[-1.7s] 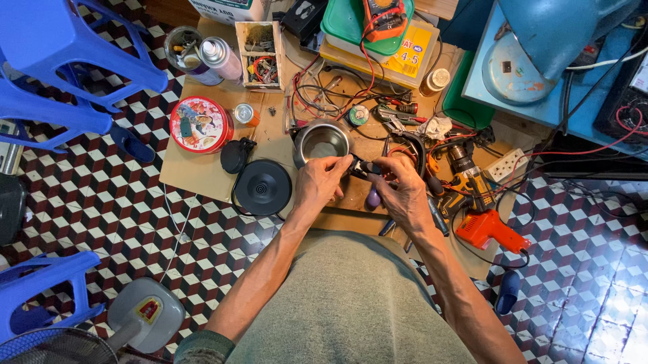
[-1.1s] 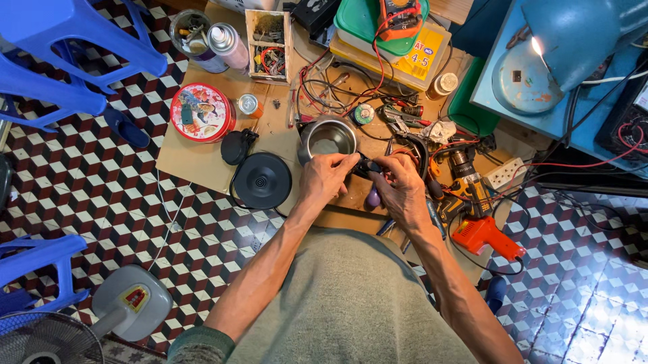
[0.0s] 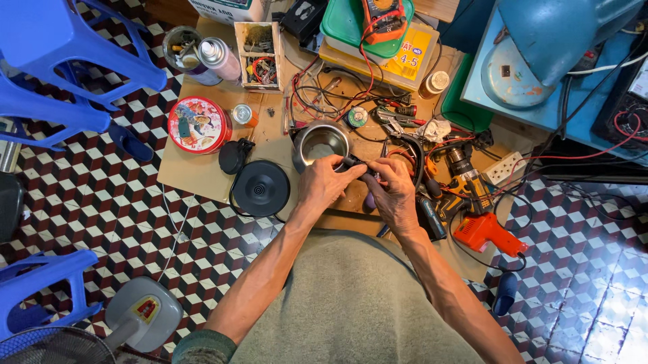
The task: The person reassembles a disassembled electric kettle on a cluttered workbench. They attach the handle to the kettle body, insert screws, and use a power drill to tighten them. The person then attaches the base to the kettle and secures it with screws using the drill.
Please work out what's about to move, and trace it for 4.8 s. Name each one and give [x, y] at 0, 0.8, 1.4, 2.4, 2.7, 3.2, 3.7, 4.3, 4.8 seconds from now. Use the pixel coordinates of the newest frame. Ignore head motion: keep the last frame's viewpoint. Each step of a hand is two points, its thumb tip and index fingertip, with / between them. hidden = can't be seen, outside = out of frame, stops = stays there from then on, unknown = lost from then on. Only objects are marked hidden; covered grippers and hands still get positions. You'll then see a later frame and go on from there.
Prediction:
left hand: [365, 168]/[354, 172] [361, 170]/[350, 169] [361, 171]/[347, 166] [346, 159]/[347, 159] [347, 158]/[349, 160] [347, 157]/[350, 159] [346, 158]/[347, 159] stops
right hand: [365, 178]/[370, 163] [368, 173]/[363, 171] [369, 173]/[362, 170] [365, 169]/[359, 171] [363, 165]/[357, 169] [371, 169]/[361, 166] [367, 182]/[378, 161] [359, 173]/[370, 162] [358, 174]/[367, 163]

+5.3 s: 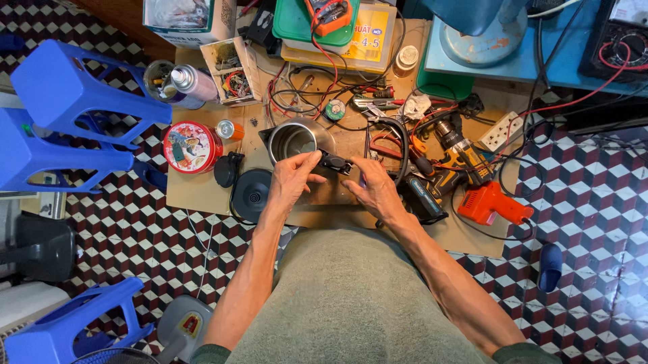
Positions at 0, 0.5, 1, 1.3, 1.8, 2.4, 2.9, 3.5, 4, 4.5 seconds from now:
stainless steel kettle body: [302, 148] [313, 152] [319, 158] [319, 158] [321, 156] [327, 154] [333, 154] [339, 144] [346, 135] [345, 135]
left hand: [317, 155]/[323, 157] [307, 142]/[314, 145] [299, 135]/[305, 138] [295, 130]/[279, 126] [294, 123]/[292, 119] [323, 124]/[322, 109] [330, 120]/[330, 109] [337, 99]/[337, 88] [336, 81]/[336, 74] [336, 85]/[337, 77]
right hand: [346, 185]/[352, 159] [348, 170]/[350, 145] [343, 158]/[346, 129] [336, 153]/[339, 127] [342, 142]/[343, 117] [348, 137]/[346, 112] [353, 133]/[352, 108] [361, 109]/[363, 87] [362, 92]/[362, 74] [361, 91]/[361, 74]

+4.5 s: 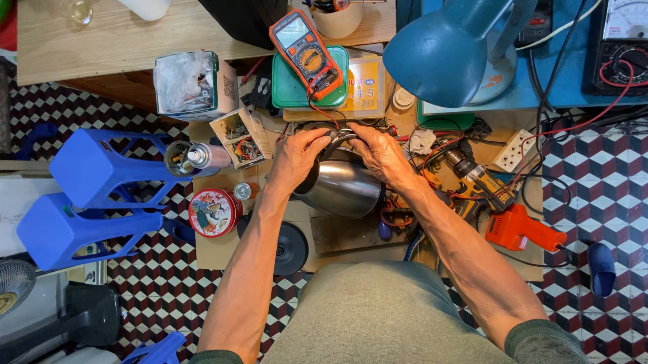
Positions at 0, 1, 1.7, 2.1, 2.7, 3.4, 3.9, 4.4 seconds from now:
stainless steel kettle body: [341, 184] [342, 200] [325, 221] stops
left hand: [326, 140]/[326, 131] [305, 179]/[303, 170] [329, 247]/[325, 234] [346, 230]/[350, 225] [352, 226]/[355, 221] stops
right hand: [351, 141]/[348, 124] [373, 172]/[372, 151] [380, 235]/[378, 218] [388, 229]/[381, 219] [372, 230]/[373, 230] [378, 227]/[374, 226] [373, 233]/[370, 228] [457, 191]/[459, 189]

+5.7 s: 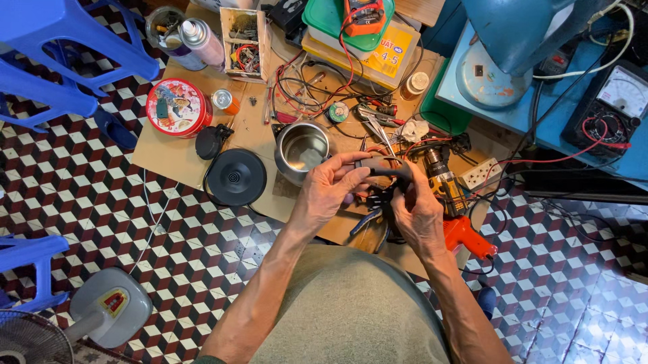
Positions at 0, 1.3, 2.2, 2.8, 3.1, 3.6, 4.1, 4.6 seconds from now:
curved black handle cover: [390, 172] [343, 179] [343, 177] [343, 176] [345, 178] [347, 181] [341, 175] [343, 176]
left hand: [363, 171]/[370, 156] [320, 158]/[324, 157] [324, 159]/[324, 153] [333, 164]/[326, 157] [335, 168]/[332, 169] [336, 170]/[334, 172] [333, 163]/[331, 166] [275, 166]/[278, 176]
right hand: [399, 191]/[408, 161] [355, 201]/[361, 182] [352, 198]/[359, 174] [355, 196]/[356, 172] [355, 198]/[354, 174] [351, 198]/[355, 180] [346, 197]/[355, 171] [351, 203]/[370, 171]

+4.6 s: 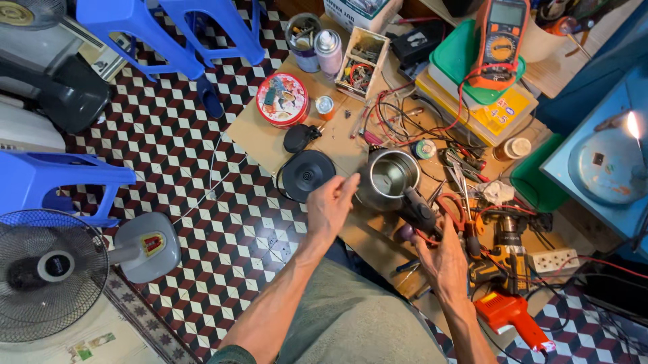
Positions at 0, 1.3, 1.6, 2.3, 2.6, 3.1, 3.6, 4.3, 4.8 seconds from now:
yellow and black cordless drill: [509, 258] [509, 258] [509, 258] [509, 258] [509, 258] [509, 258] [509, 258] [574, 297] outside
small screw: hidden hidden hidden hidden hidden [436, 204] [499, 250] [497, 251] [513, 234]
left hand: [356, 180]/[353, 189] [295, 124]/[293, 113] [327, 142]/[328, 139] [324, 154]/[326, 151] [333, 132]/[331, 123] [429, 201]/[434, 199] [499, 248]/[496, 247] [490, 252]/[492, 251] [505, 230]/[509, 239]
right hand: [415, 238]/[443, 214] [311, 195]/[328, 186] [324, 177]/[332, 176] [328, 155]/[331, 154] [325, 157]/[328, 156] [440, 216]/[429, 216] [524, 272]/[499, 265] [529, 289]/[535, 296] outside

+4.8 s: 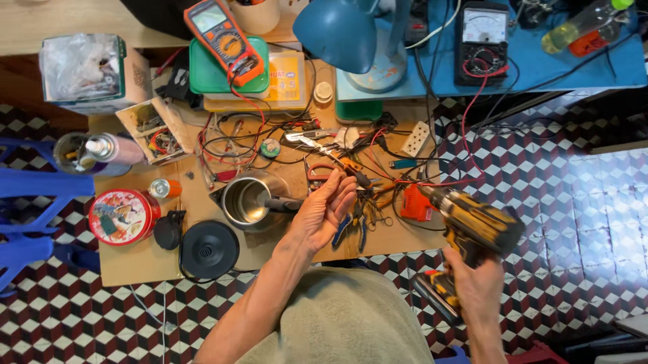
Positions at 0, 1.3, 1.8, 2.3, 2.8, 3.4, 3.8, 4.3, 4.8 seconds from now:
stainless steel kettle body: [253, 201] [253, 201] [253, 201] [253, 201] [253, 201] [245, 210] stops
yellow and black cordless drill: [478, 224] [423, 208] [428, 211] [402, 215] [356, 205] [357, 198] [355, 199] [343, 201] [291, 199]
small screw: [339, 172] [271, 201] [278, 211] [273, 214] [248, 213] [261, 211] [262, 212] [259, 210] hidden
left hand: [332, 174]/[341, 176] [264, 203]/[277, 198] [267, 214]/[282, 214] [270, 222]/[280, 214] [247, 231]/[247, 221] [267, 217]/[271, 211] stops
right hand: [449, 249]/[464, 240] [409, 240]/[409, 222] [418, 243]/[415, 228] [392, 244]/[393, 232] [358, 237]/[356, 213] [361, 236]/[363, 218] [359, 235]/[364, 221] [352, 237]/[349, 219] [318, 225]/[324, 211]

